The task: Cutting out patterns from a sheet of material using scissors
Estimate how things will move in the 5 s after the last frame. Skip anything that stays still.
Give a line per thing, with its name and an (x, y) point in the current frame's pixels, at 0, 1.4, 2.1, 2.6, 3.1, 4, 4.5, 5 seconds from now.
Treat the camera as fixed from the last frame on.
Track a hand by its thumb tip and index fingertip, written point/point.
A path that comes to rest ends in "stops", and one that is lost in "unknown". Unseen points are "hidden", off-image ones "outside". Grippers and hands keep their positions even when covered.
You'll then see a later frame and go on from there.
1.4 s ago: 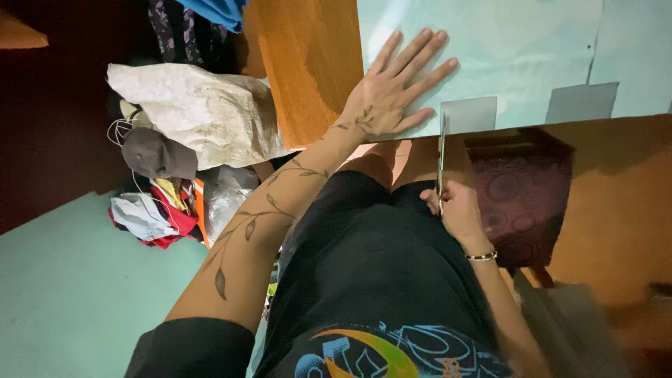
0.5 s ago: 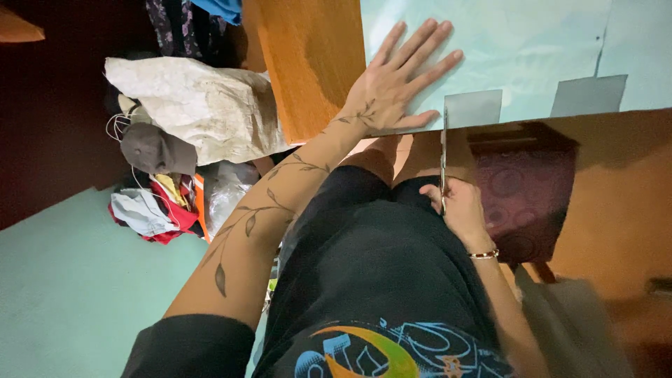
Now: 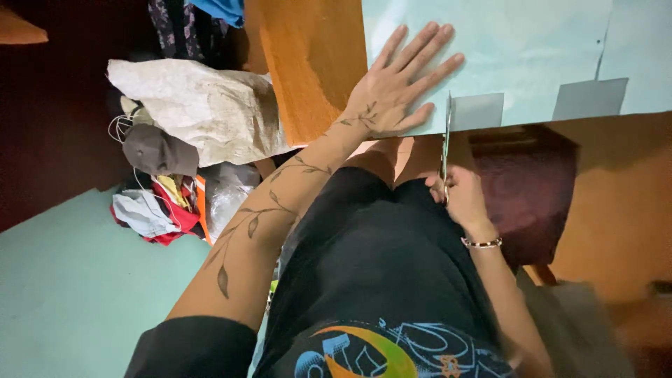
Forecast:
metal scissors: (446, 152) (444, 136) (476, 193) (476, 188) (488, 164) stops
left hand: (441, 108)/(464, 56) (440, 109)/(454, 46) (454, 134)/(481, 106) (466, 123)/(470, 120) (468, 109)/(482, 86) (455, 92)/(474, 69) (454, 93)/(473, 70) (459, 104)/(472, 69)
right hand: (436, 179)/(428, 184) (426, 162)/(426, 170) (459, 223)/(465, 232) (460, 220)/(468, 224) (469, 190)/(476, 204) (471, 188)/(471, 200) (465, 186)/(479, 205) (469, 190)/(471, 204)

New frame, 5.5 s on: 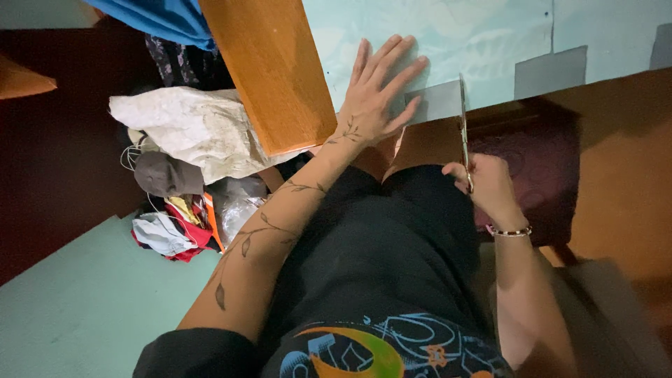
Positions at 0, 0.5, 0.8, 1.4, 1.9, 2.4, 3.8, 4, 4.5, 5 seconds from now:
metal scissors: (465, 139) (465, 120) (465, 122) (496, 164) (500, 166) (513, 143) (511, 141) (513, 141) (515, 124) (513, 128)
left hand: (421, 96)/(426, 61) (423, 98)/(425, 60) (422, 99)/(426, 61) (458, 114)/(486, 73) (481, 96)/(486, 95) (477, 102)/(499, 84) (481, 99)/(498, 89) stops
right hand: (441, 165)/(453, 183) (446, 151)/(458, 170) (440, 150)/(463, 172) (478, 194)/(483, 204) (489, 200)/(487, 202) (492, 168)/(511, 184) (491, 173)/(500, 188) (490, 170)/(507, 193) (492, 155)/(511, 174) (492, 158)/(508, 174)

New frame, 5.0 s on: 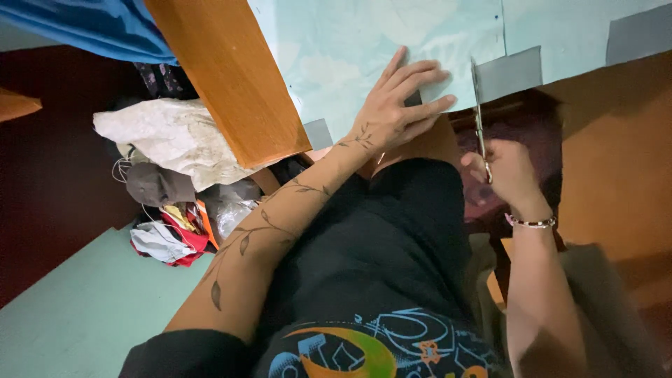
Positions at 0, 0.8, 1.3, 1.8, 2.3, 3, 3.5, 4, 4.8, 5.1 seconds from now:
metal scissors: (480, 126) (475, 112) (499, 154) (502, 152) (508, 127) (504, 118) (505, 109) (506, 107) (508, 101) (509, 88)
left hand: (442, 107)/(454, 99) (441, 106)/(451, 99) (431, 90)/(441, 82) (425, 81)/(433, 72) (468, 106)/(465, 98) (495, 96)/(488, 96) (496, 92)/(493, 90) stops
right hand: (462, 157)/(478, 172) (465, 149)/(463, 160) (485, 186)/(486, 197) (490, 186)/(491, 194) (487, 157)/(502, 170) (486, 155)/(493, 164) (494, 146)/(498, 159) (493, 144)/(501, 160) (488, 136)/(513, 160) (489, 125)/(509, 149)

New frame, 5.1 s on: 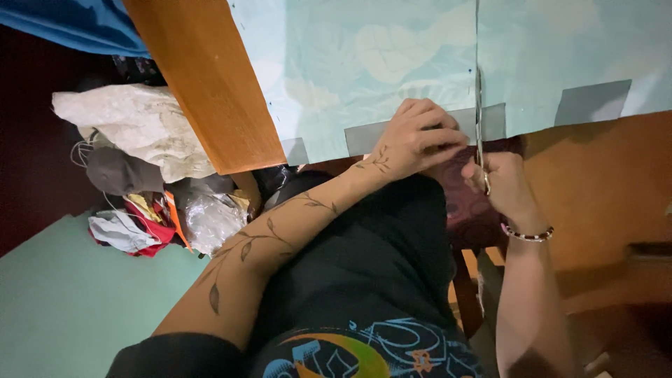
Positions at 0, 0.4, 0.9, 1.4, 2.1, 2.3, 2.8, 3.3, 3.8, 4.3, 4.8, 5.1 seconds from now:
metal scissors: (480, 133) (480, 130) (477, 130) (476, 145) (471, 154) (471, 153) (474, 139) (474, 126) (476, 126) (476, 106) (477, 83) (478, 87)
left hand: (466, 145)/(463, 141) (463, 144)/(460, 141) (461, 143)/(460, 140) (498, 13)/outside (445, 62)/outside (441, 68)/outside (436, 68)/outside (433, 74)/outside (434, 78)/(541, 1) (439, 73)/outside (456, 44)/outside (453, 41)/outside
right hand: (459, 165)/(475, 188) (461, 166)/(478, 186) (452, 159)/(468, 185) (452, 173)/(458, 180) (447, 188)/(465, 188) (444, 182)/(468, 196) (448, 177)/(466, 182) (450, 170)/(465, 172) (451, 171)/(469, 171) (448, 143)/(453, 154) (451, 123)/(457, 140) (444, 126)/(457, 141)

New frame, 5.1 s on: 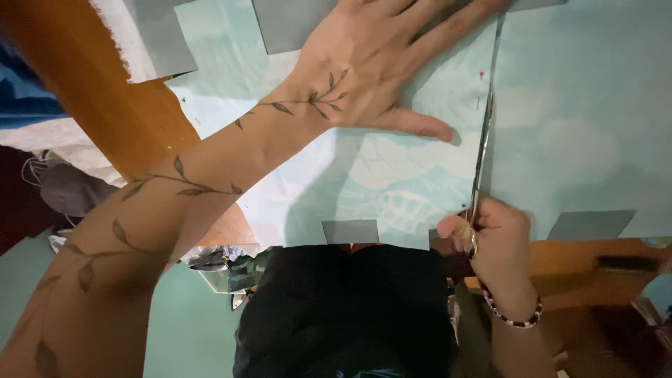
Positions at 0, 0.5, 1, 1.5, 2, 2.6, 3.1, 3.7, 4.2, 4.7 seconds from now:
metal scissors: (480, 176) (485, 157) (492, 131) (495, 129) (499, 101) (498, 103) (495, 136) (532, 208) (504, 126) (508, 128)
left hand: (458, 147)/(494, 3) (460, 151)/outside (460, 149)/outside (465, 150)/outside (465, 154)/outside (462, 155)/outside (463, 148)/outside (401, 287)/(412, 262) (313, 260)/(314, 223) outside
right hand: (439, 218)/(452, 233) (452, 206)/(458, 219) (454, 195)/(467, 190) (460, 186)/(471, 199) (460, 158)/(483, 183) (462, 157)/(482, 191) (483, 206)/(484, 221) (464, 253)/(483, 290) (499, 185)/(512, 179) outside

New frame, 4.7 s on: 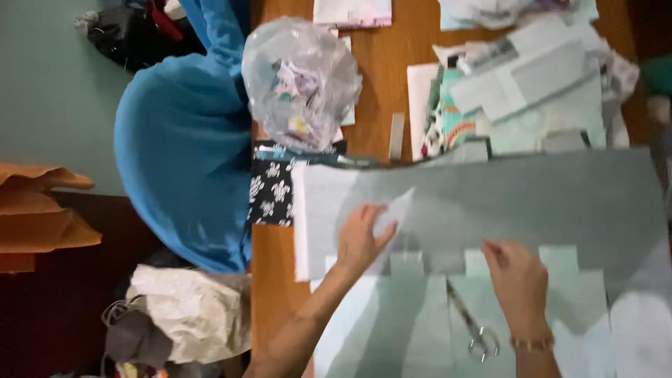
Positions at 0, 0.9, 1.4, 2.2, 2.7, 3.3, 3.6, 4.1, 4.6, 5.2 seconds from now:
small translucent plastic pin container: (397, 136) (366, 123) (362, 117) (362, 117) hidden hidden hidden hidden hidden hidden
left hand: (394, 225)/(384, 212) (370, 140)/(359, 127) (364, 134)/(348, 119) (321, 277)/(318, 267) (325, 332)/(325, 321) outside/(348, 373) outside/(352, 373) outside (336, 377)/(340, 375) outside
right hand: (486, 248)/(487, 244) (399, 127)/(405, 108) (391, 122)/(395, 117) (401, 123)/(402, 122) (452, 268)/(448, 269) (469, 357)/(466, 351) (472, 361)/(471, 357) (478, 357)/(477, 352) (486, 361)/(486, 355) (494, 357)/(495, 355)

